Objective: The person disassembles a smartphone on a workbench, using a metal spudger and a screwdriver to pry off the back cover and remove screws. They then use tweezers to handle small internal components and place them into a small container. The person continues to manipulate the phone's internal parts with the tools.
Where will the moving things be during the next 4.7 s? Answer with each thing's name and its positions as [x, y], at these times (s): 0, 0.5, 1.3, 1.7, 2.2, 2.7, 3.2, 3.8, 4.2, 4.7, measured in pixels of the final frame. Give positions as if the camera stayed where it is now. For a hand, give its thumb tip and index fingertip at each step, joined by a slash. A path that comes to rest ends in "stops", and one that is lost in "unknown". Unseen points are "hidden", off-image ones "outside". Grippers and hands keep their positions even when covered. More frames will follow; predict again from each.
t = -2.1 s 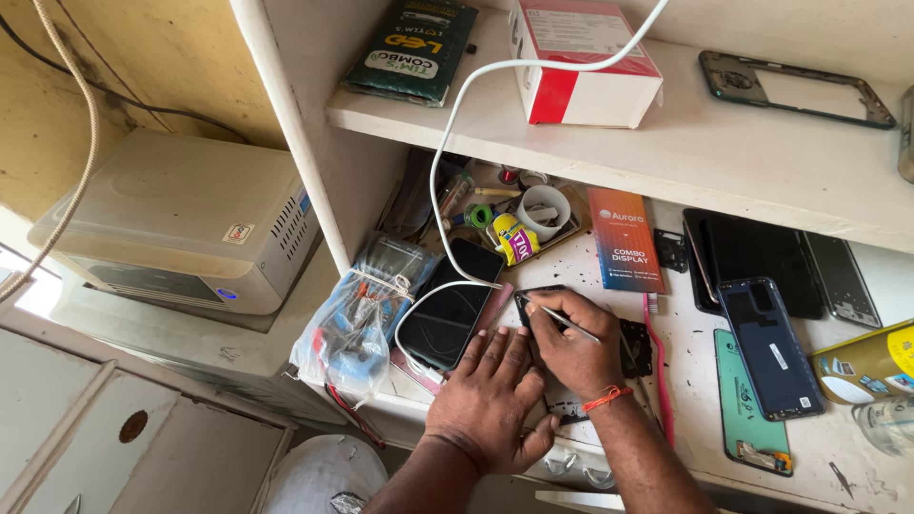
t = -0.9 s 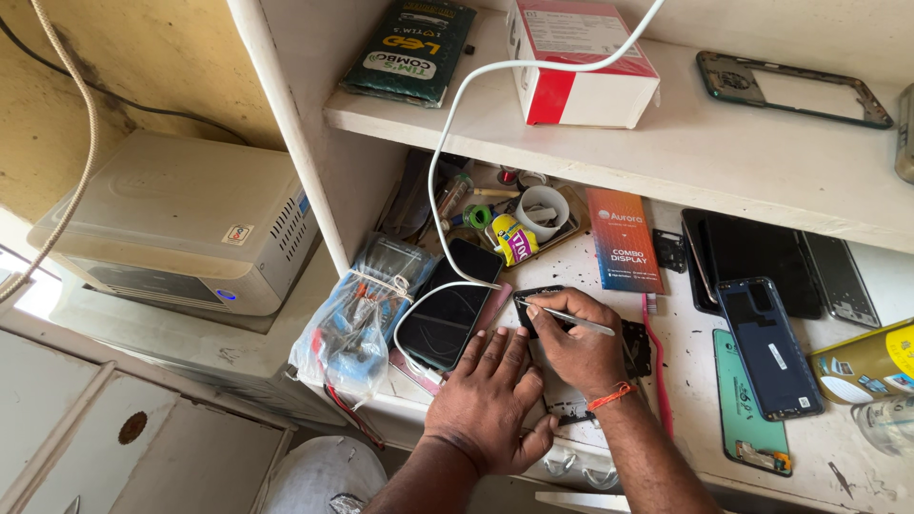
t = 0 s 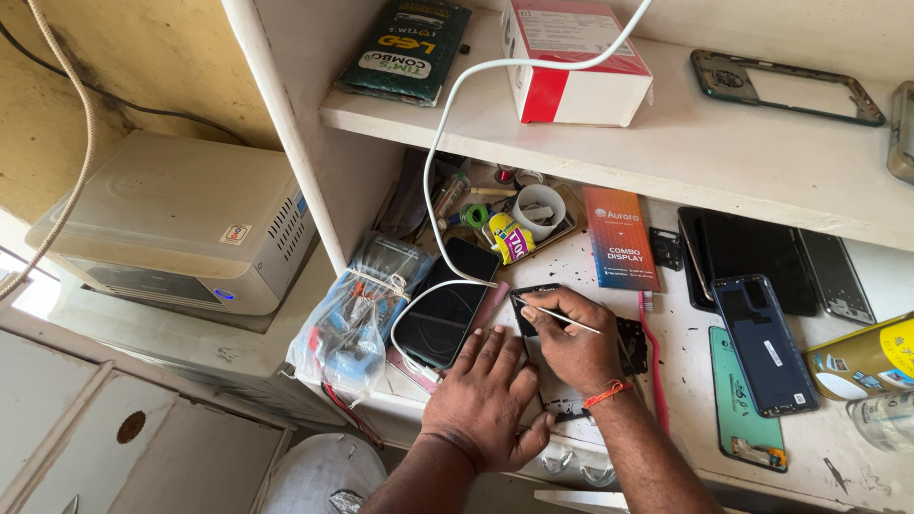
metal tweezers: [563, 318] [580, 352] [621, 438] [624, 466] [624, 479] [618, 476] [657, 465] [648, 457] [662, 477] [655, 478]
left hand: [542, 419]/[524, 366] [543, 415]/[522, 353] [537, 423]/[517, 347] [544, 410]/[525, 350] stops
right hand: [528, 309]/[527, 302] [541, 345]/[542, 336] [570, 439]/[571, 426] [586, 449]/[590, 439] [578, 447]/[583, 440] [572, 443]/[578, 438] [613, 429]/[618, 419] [618, 418]/[629, 412] [620, 424]/[629, 422] [617, 425]/[625, 427]

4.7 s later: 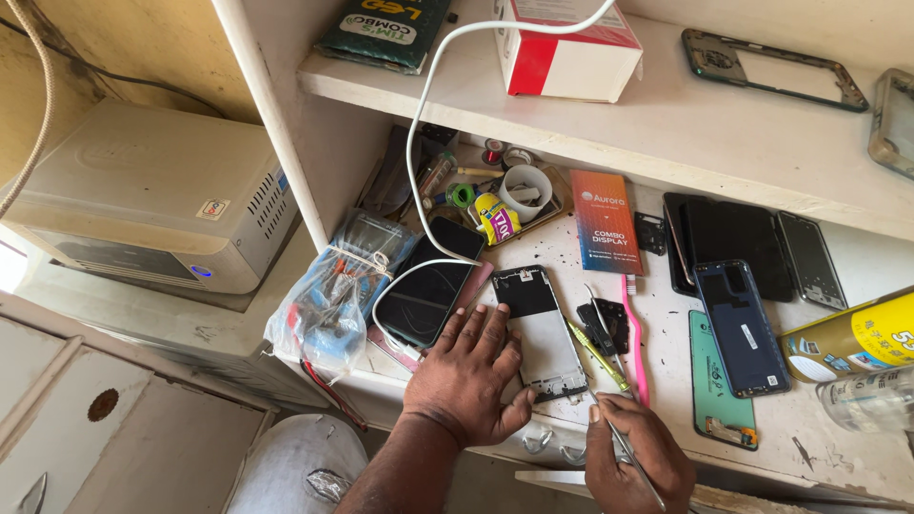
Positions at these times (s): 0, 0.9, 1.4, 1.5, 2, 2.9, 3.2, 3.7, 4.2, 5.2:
metal tweezers: [631, 457] [615, 422] [597, 369] [593, 357] [583, 318] [573, 288] [560, 308] [574, 304] [574, 301] [588, 320]
right hand: [597, 406]/[604, 408] [585, 385]/[594, 374] [569, 340]/[577, 331] [566, 330]/[574, 322] [554, 294]/[561, 286] [552, 279]/[552, 271] [542, 287]/[545, 275] [540, 286]/[545, 278] [536, 284]/[542, 277] [563, 301]/[566, 300]

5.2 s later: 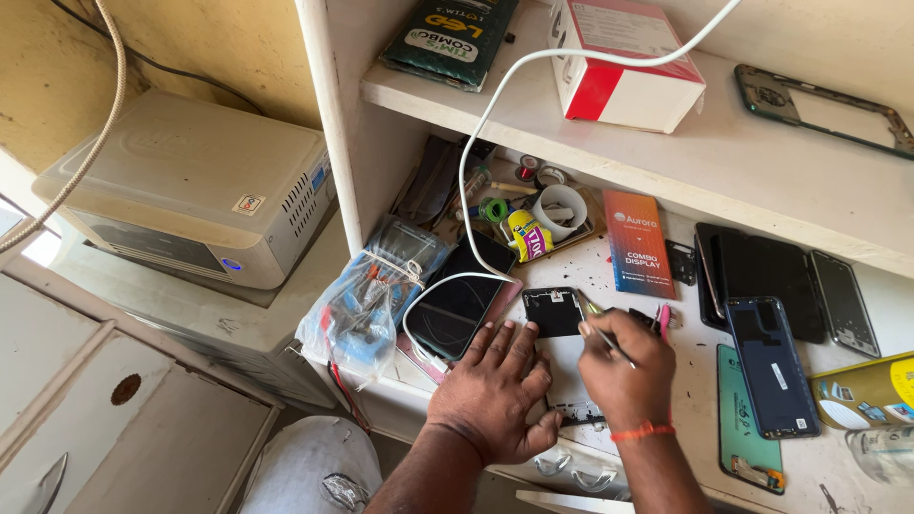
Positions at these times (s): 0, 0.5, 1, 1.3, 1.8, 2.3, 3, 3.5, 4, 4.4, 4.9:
metal tweezers: [611, 344] [661, 469] [652, 483] [650, 480] [679, 435] [650, 461] [620, 368] [620, 316] [619, 318] [607, 321] [612, 328]
right hand: [586, 323]/[589, 322] [623, 435]/[627, 431] [614, 439]/[621, 434] [614, 429]/[623, 427] [635, 396]/[641, 388] [612, 418]/[622, 413] [591, 343]/[597, 335] [583, 298]/[590, 293] [590, 302]/[591, 298] [578, 300]/[585, 297] [578, 302]/[582, 296]

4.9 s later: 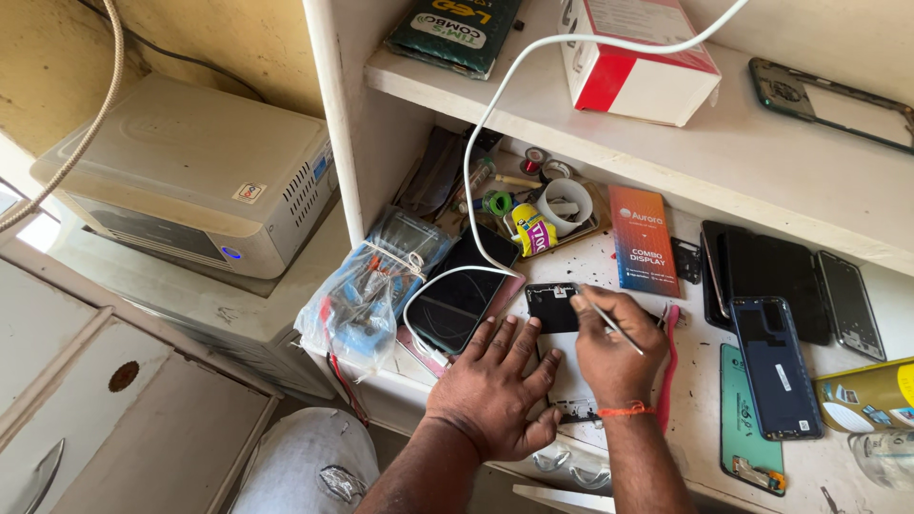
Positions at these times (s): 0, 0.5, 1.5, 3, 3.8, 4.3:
metal tweezers: [614, 326] [592, 318] [578, 315] [583, 318] [581, 317] [577, 331]
left hand: [553, 413]/[553, 351] [553, 414]/[551, 352] [554, 413]/[544, 352] [551, 412]/[545, 352] [549, 413]/[541, 354] [549, 417]/[533, 333]
right hand: [580, 298]/[585, 292] [559, 296]/[564, 293] [540, 300]/[543, 295] [537, 303]/[541, 297] [538, 300]/[543, 297] [538, 321]/[543, 315]

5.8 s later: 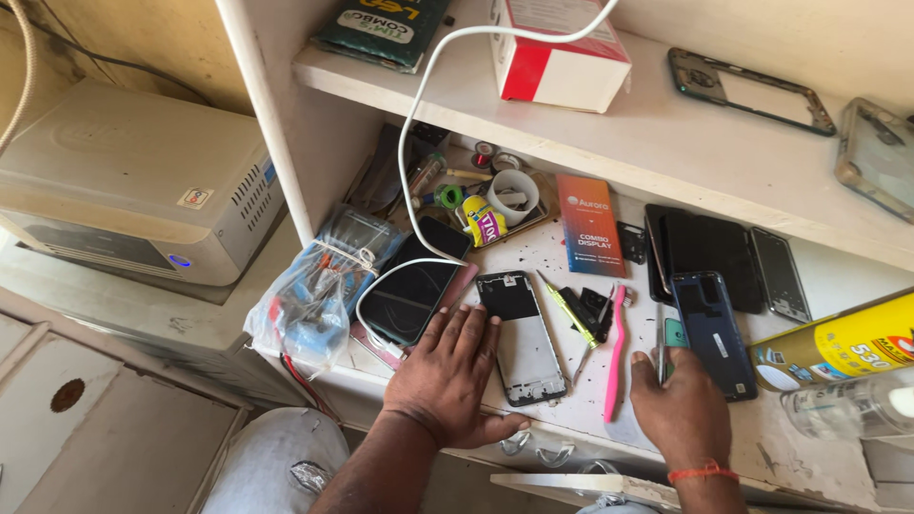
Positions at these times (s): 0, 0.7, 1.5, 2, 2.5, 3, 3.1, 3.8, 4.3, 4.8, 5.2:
metal tweezers: [661, 347] [634, 345] stops
opened smartphone chassis: [521, 338] [523, 334] [542, 308] [542, 312] [554, 304] [572, 329] [566, 329] [648, 317] [585, 337] [575, 332] [563, 332]
left hand: [525, 422]/[489, 315] [526, 414]/[484, 320] [529, 412]/[485, 323] [531, 412]/[487, 325] [531, 411]/[488, 324] [531, 417]/[489, 332] [530, 417]/[490, 334] [531, 413]/[488, 326] [530, 413]/[488, 326] [531, 415]/[490, 330] [532, 415]/[491, 333]
right hand: [638, 357]/[656, 362] [519, 326]/[537, 328] [546, 323]/[554, 316] [547, 324]/[552, 311] [561, 317]/[566, 305] [597, 324]/[593, 314] [592, 322]/[589, 314] [674, 314]/[662, 296] [595, 321]/[595, 321] [576, 315]/[584, 319] [575, 320]/[585, 301]

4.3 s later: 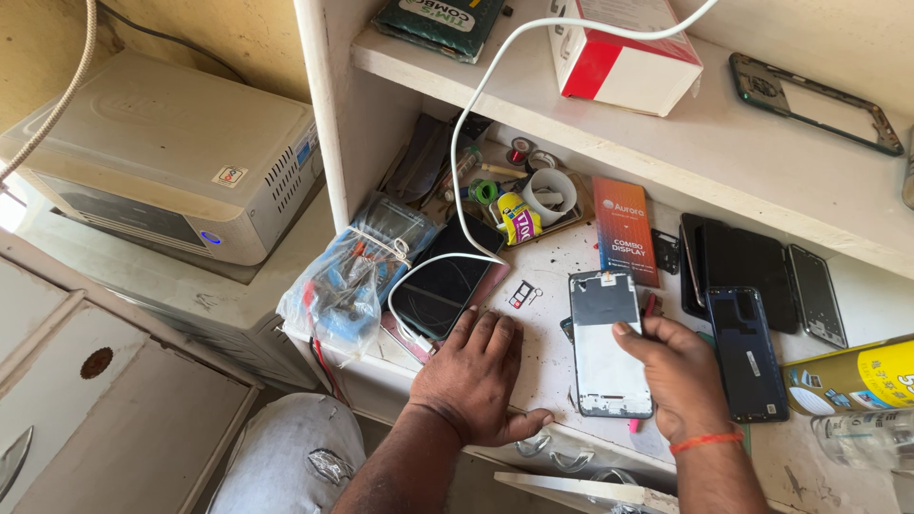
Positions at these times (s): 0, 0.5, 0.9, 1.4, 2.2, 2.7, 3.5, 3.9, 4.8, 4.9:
opened smartphone chassis: [610, 344] [600, 338] [588, 338] [560, 314] [580, 321] [616, 292] [535, 380] [519, 385] [523, 392] [522, 394]
left hand: [550, 417]/[511, 325] [551, 418]/[513, 330] [551, 419]/[513, 332] [551, 419]/[514, 331] [531, 405]/[505, 325] [536, 273]/[536, 278] [536, 309]/[574, 330] [489, 284]/[564, 335] [498, 290]/[572, 344] [503, 292]/[571, 350]
right hand: [619, 328]/[619, 329] [601, 321]/[608, 326] [599, 326]/[611, 307] [565, 321]/[571, 297] [586, 315]/[596, 301] [617, 315]/[633, 296] [569, 386]/[577, 336] [546, 402]/[552, 350] [545, 402]/[558, 373] [549, 404]/[560, 386]

